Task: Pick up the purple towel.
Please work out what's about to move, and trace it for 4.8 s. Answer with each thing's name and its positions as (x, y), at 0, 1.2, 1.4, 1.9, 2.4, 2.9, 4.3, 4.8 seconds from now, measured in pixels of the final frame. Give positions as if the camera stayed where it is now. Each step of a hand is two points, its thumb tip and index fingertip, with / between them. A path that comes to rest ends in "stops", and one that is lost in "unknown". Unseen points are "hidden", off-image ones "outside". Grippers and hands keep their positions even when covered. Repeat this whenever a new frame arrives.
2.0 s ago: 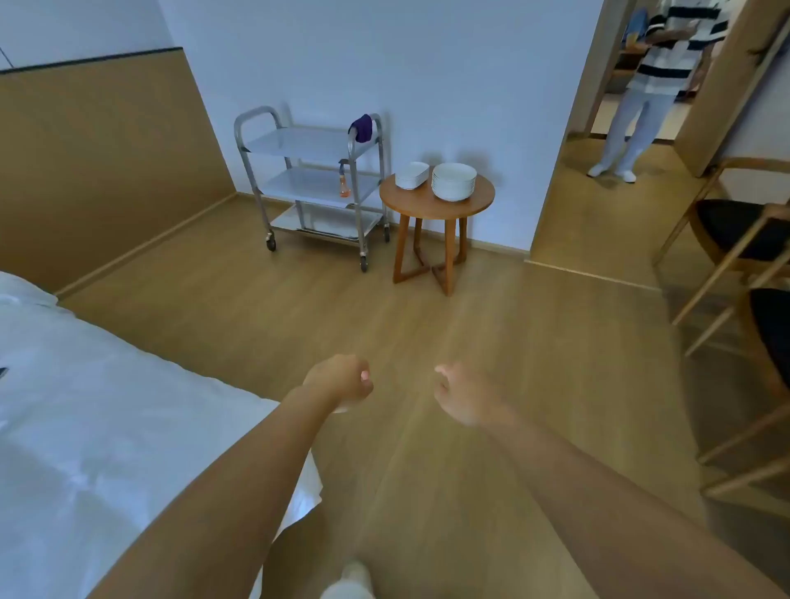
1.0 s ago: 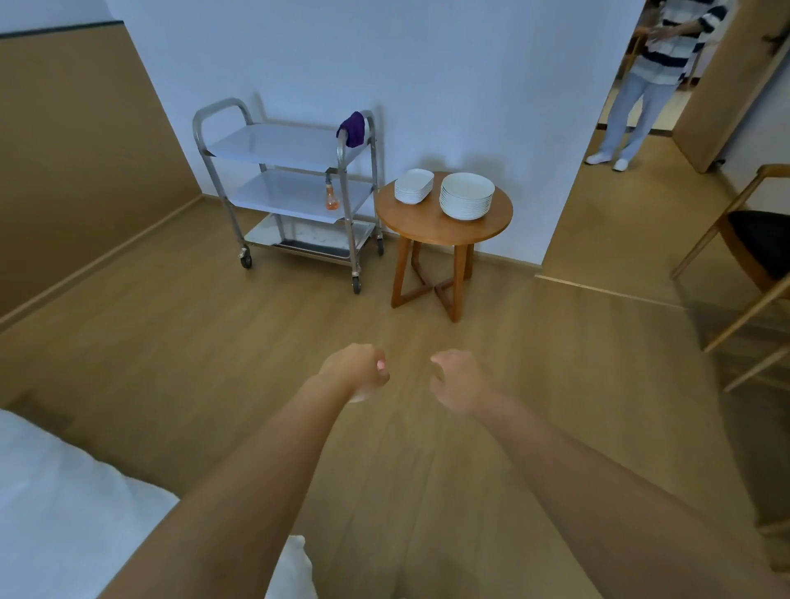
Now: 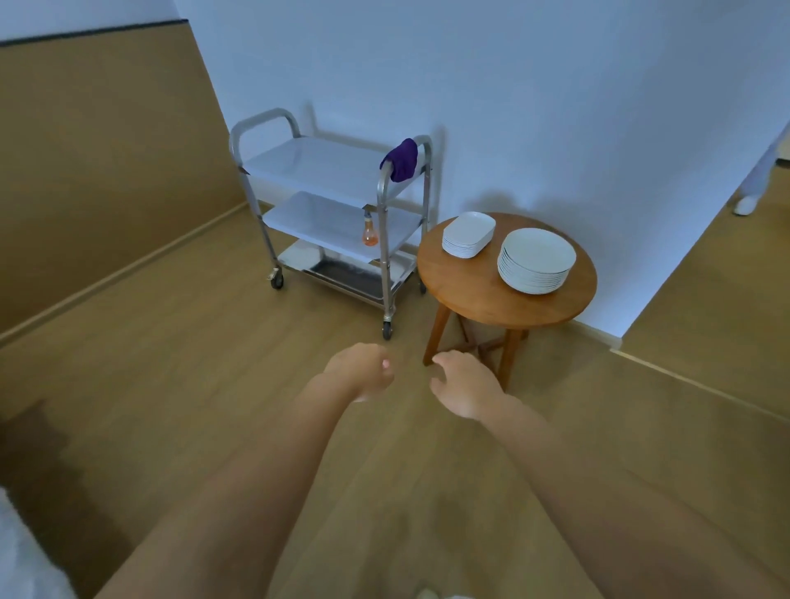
left hand: (385, 364)/(382, 368) (343, 214)/(346, 219) (346, 204)/(348, 211) (373, 165)/(372, 170) (382, 146)/(382, 151) (383, 139)/(386, 144) (414, 142)/(408, 139) (421, 145)/(426, 147)
right hand: (433, 374)/(434, 358) (366, 226)/(371, 220) (369, 216)/(373, 209) (390, 179)/(393, 175) (391, 154)/(403, 149) (394, 142)/(409, 144) (401, 149)/(416, 160) (419, 145)/(437, 175)

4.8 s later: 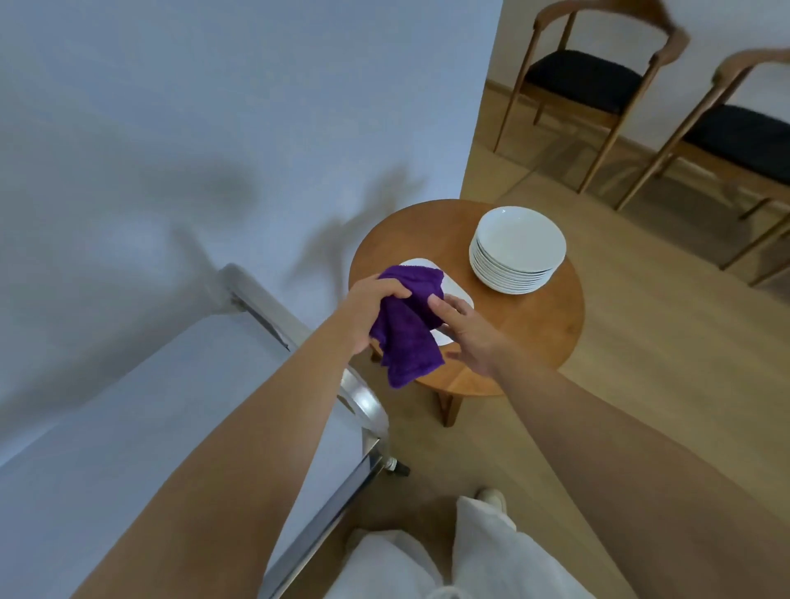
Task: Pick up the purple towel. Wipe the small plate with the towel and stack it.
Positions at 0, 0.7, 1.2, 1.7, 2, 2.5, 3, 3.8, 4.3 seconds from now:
purple towel: (407, 321) (570, 297) (560, 286) (513, 269) (483, 268) (463, 269) (464, 264) (474, 230) (482, 183)
small white oblong plate: (447, 294) (447, 294) (447, 294) (447, 294) (447, 294) (447, 294) (447, 294) (432, 282) (494, 225)
left hand: (410, 295)/(416, 287) (556, 268)/(537, 272) (533, 261)/(516, 267) (479, 237)/(468, 246) (426, 268)/(423, 279) (425, 322)/(413, 336) (419, 329)/(417, 335) (414, 310)/(414, 318) (462, 240)/(465, 238)
right hand: (421, 299)/(431, 298) (581, 279)/(572, 280) (570, 258)/(562, 257) (505, 264)/(503, 274) (480, 264)/(474, 264) (456, 265)/(452, 265) (456, 261)/(454, 257) (469, 230)/(468, 219) (472, 189)/(471, 161)

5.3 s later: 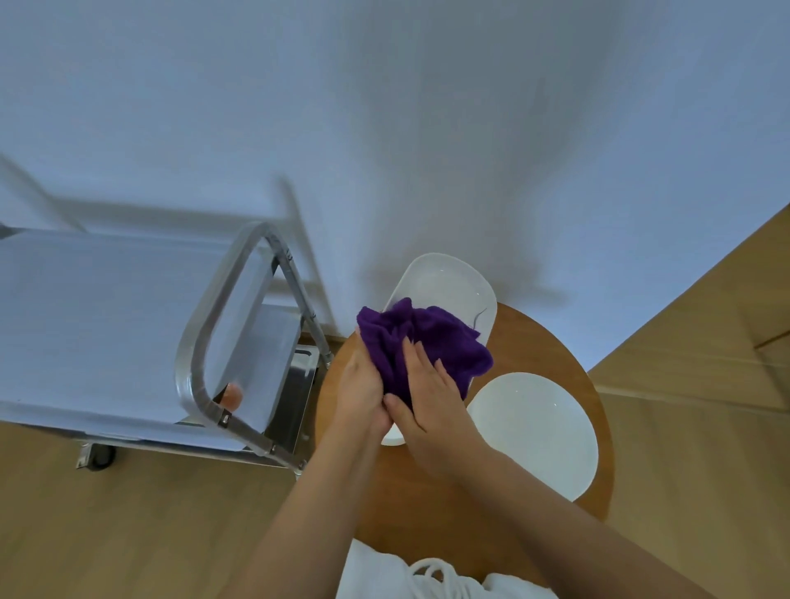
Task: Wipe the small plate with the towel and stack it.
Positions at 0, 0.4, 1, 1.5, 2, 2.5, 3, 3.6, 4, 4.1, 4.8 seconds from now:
purple towel: (422, 348) (439, 368) (433, 325) (442, 365) (437, 346) (426, 356) (490, 359) (528, 351) (400, 300) (389, 305) (448, 298)
small white oblong plate: (432, 324) (454, 356) (439, 328) (410, 342) (414, 316) (409, 341) (436, 304) (402, 335) (402, 358) (397, 368) (403, 343)
left hand: (375, 330)/(397, 339) (384, 320)/(411, 344) (370, 311)/(382, 310) (356, 272)/(371, 288) (368, 298)/(394, 309) (373, 297)/(390, 315) (353, 304)/(368, 313) (370, 349)/(382, 318) (409, 342)/(413, 327) (403, 356)/(412, 330) (386, 350)/(401, 324)
right hand: (386, 381)/(399, 328) (423, 436)/(423, 379) (415, 367)/(423, 330) (431, 398)/(426, 373) (408, 388)/(410, 348) (429, 415)/(423, 364) (490, 298)/(476, 278) (533, 323)/(544, 327) (382, 320)/(380, 280) (373, 321)/(366, 279) (433, 294)/(426, 285)

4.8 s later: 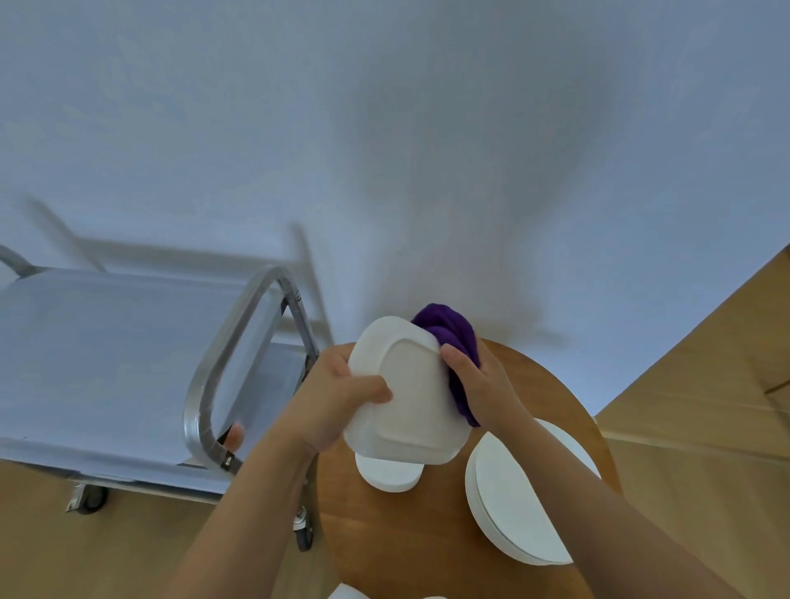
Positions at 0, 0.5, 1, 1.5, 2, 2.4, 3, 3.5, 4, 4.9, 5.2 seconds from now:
purple towel: (452, 346) (480, 373) (484, 335) (450, 324) (456, 352) (441, 371) (441, 363) (485, 345) (402, 383) (426, 329) (396, 383)
small white oblong plate: (409, 390) (416, 380) (452, 408) (440, 404) (418, 356) (418, 362) (410, 320) (416, 333) (398, 345) (427, 384) (401, 342)
left hand: (393, 397)/(408, 372) (393, 389)/(394, 359) (409, 358)/(434, 376) (415, 344)/(425, 353) (386, 302)/(394, 319) (413, 320)/(431, 335) (390, 288)/(405, 296) (375, 304)/(384, 312) (381, 306)/(399, 348) (404, 329)/(429, 326) (351, 305)/(398, 330)
right hand: (438, 342)/(430, 333) (470, 328)/(465, 332) (459, 326)/(459, 322) (441, 316)/(435, 330) (437, 357)/(448, 332) (440, 362)/(428, 337) (426, 347)/(446, 329) (451, 342)/(473, 325) (384, 409)/(403, 375) (414, 324)/(412, 319) (388, 399)/(384, 381)

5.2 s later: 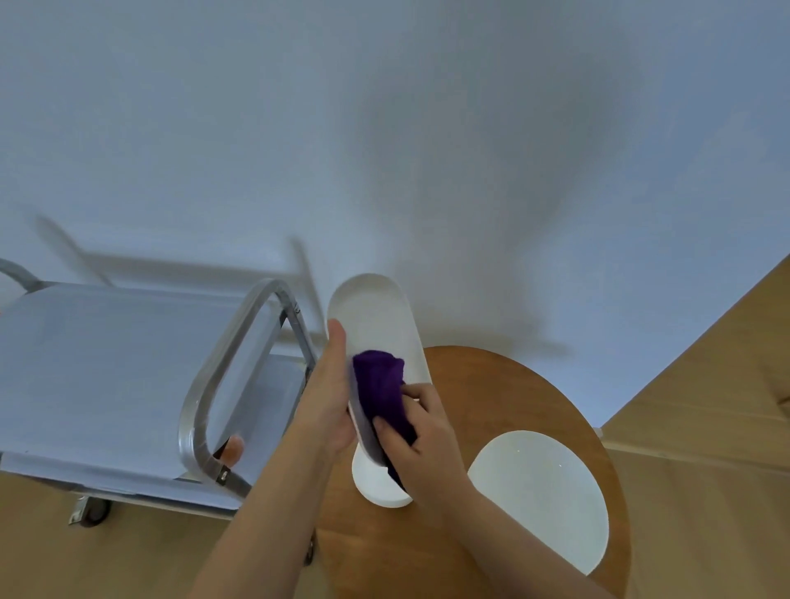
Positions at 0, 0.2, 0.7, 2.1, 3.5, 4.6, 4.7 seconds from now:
purple towel: (384, 398) (413, 404) (461, 448) (435, 462) (446, 450) (383, 438) (384, 444)
small white oblong plate: (377, 361) (384, 389) (374, 512) (399, 561) (397, 572) stops
small white oblong plate: (379, 479) (379, 479) (379, 479) (379, 479) (346, 369) (330, 434) (334, 444)
left hand: (337, 320)/(387, 344) (340, 339)/(395, 348) (326, 490)/(351, 490) (367, 490)/(365, 509) (354, 423)/(369, 434) (337, 401)/(370, 409) (338, 398)/(370, 411)
right hand: (375, 414)/(373, 395) (403, 429)/(408, 408) (453, 440)/(455, 443) (432, 445)/(431, 451) (445, 435)/(444, 444) (361, 453)/(360, 432) (361, 466)/(358, 441)

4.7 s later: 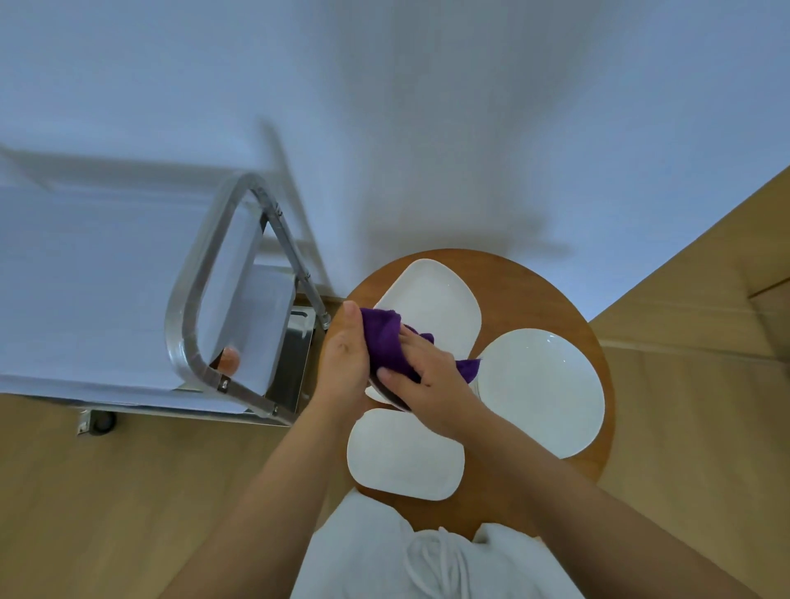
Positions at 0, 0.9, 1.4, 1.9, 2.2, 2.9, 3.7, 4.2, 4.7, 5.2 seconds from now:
purple towel: (397, 346) (441, 352) (409, 375) (425, 366) (425, 326) (405, 353) (529, 295) (448, 289) (503, 298) (481, 298)
small white oblong plate: (423, 324) (431, 326) (395, 316) (404, 376) (407, 378) (391, 331) (400, 331) (410, 343) (420, 304) (417, 329)
left hand: (345, 300)/(377, 314) (374, 312)/(368, 308) (324, 286)/(333, 291) (382, 285)/(394, 317) (382, 287)/(403, 317) (335, 255)/(372, 291) (385, 336)/(376, 293) (416, 344)/(416, 308) (413, 317)/(396, 276) (390, 273)/(422, 285)
right hand: (375, 368)/(369, 345) (444, 392)/(434, 353) (428, 428)/(393, 386) (451, 422)/(414, 362) (473, 379)/(423, 337) (407, 406)/(389, 366) (506, 276)/(511, 282) (423, 288)/(440, 273) (476, 276)/(495, 273) (440, 302)/(452, 284)

